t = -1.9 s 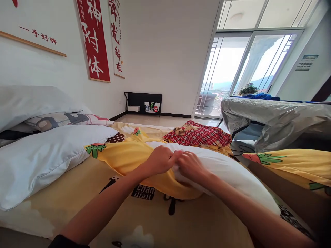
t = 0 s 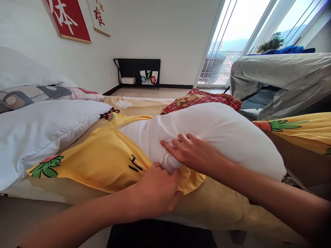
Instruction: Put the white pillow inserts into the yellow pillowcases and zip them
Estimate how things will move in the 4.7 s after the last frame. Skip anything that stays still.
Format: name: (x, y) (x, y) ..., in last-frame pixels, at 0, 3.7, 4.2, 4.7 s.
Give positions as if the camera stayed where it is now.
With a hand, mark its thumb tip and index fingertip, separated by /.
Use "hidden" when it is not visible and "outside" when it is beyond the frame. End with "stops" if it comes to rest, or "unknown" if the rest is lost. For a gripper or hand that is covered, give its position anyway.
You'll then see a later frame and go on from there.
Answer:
white pillow insert: (207, 138) hidden hidden (198, 158)
yellow rabbit-print pillowcase: (103, 158) (120, 128) (162, 86) (172, 115)
left hand: (181, 192)/(174, 183) (151, 145)/(151, 154) (165, 115)/(157, 127) (134, 141)/(138, 140)

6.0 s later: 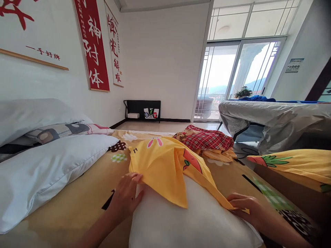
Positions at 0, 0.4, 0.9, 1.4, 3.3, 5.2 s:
white pillow insert: (189, 220) (189, 220) (189, 220) (189, 220) (176, 134) (167, 151)
yellow rabbit-print pillowcase: (168, 165) (166, 168) (167, 176) (166, 148) hidden (162, 144)
left hand: (141, 190)/(144, 180) (170, 207)/(168, 213) (100, 215)/(105, 224) (121, 138)/(117, 141) (142, 128)/(141, 137) (153, 153)/(154, 154)
right hand: (230, 204)/(230, 212) (240, 208)/(240, 214) (254, 206)/(247, 204) (213, 137)/(215, 139) (194, 142)/(193, 138) unknown

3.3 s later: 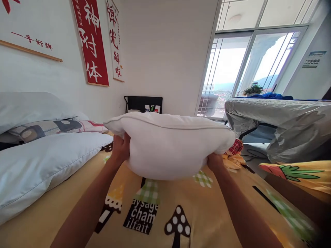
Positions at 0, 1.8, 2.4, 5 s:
white pillow insert: (170, 145) (158, 166) (148, 154) (156, 177)
left hand: (129, 130)/(129, 140) (147, 158)/(148, 160) (150, 171)/(148, 172) unknown

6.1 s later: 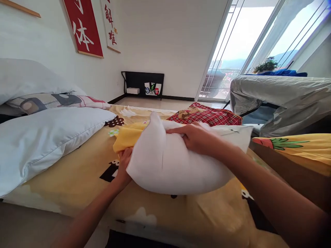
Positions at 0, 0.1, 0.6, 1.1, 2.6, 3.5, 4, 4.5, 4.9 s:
white pillow insert: (184, 160) (177, 167) (177, 169) (177, 165) (199, 150) (207, 158) (212, 140) (217, 138) (216, 143)
yellow rabbit-print pillowcase: (146, 131) (145, 132) (154, 131) (155, 130) (146, 130) (149, 132) (172, 103) (175, 101) (181, 105)
right hand: (185, 135)/(168, 130) (175, 144)/(159, 140) (168, 147)/(156, 145) (159, 145)/(159, 146) (153, 169)/(157, 147) (151, 177)/(143, 166) (191, 133)/(201, 118) (192, 134)/(192, 119) (195, 124)/(193, 124)

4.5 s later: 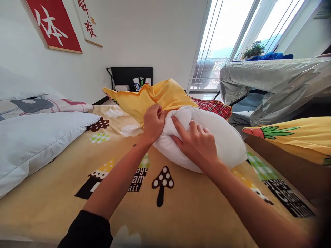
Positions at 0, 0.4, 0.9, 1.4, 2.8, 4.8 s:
white pillow insert: (202, 138) (203, 142) (208, 145) (182, 172) (185, 182) (160, 213)
yellow rabbit-print pillowcase: (153, 99) (159, 102) (163, 108) (133, 139) (135, 143) (123, 143)
left hand: (164, 111)/(162, 115) (174, 121)/(172, 127) (169, 132)/(171, 133) (127, 182)/(128, 185) (132, 169)/(131, 169) (100, 214)/(106, 217)
right hand: (175, 135)/(174, 118) (180, 122)/(179, 121) (186, 148)/(188, 132) (154, 170)/(163, 141) (149, 182)/(145, 173) (183, 229)/(170, 187)

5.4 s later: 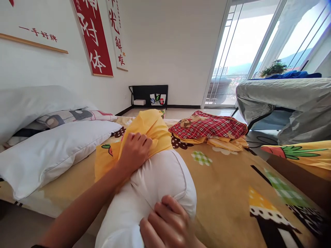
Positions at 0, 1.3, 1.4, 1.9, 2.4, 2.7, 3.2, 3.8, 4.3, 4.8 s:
white pillow insert: (155, 193) (159, 182) (158, 185) (162, 188) (162, 183) (164, 188) (144, 180) (139, 180) (153, 191) (168, 194)
yellow rabbit-print pillowcase: (140, 136) (157, 132) (157, 134) (160, 136) (163, 136) (162, 137) (142, 130) (128, 136) (141, 141) (148, 146)
left hand: (145, 143)/(148, 146) (152, 161)/(154, 159) (153, 158)/(154, 158) (160, 155)/(155, 160) (157, 164)/(147, 161) (146, 166)/(149, 165) (128, 167)/(125, 172) (113, 179)/(107, 188) (134, 184)/(138, 186) (160, 183)/(165, 189)
right hand: (149, 215)/(152, 234) (123, 212)/(121, 208) (123, 223)/(123, 207) (161, 172)/(167, 171) (159, 164)/(160, 160) (164, 163)/(165, 169) (157, 190)/(161, 161) (135, 159)/(135, 163) (167, 167)/(165, 151) (173, 201)/(170, 182)

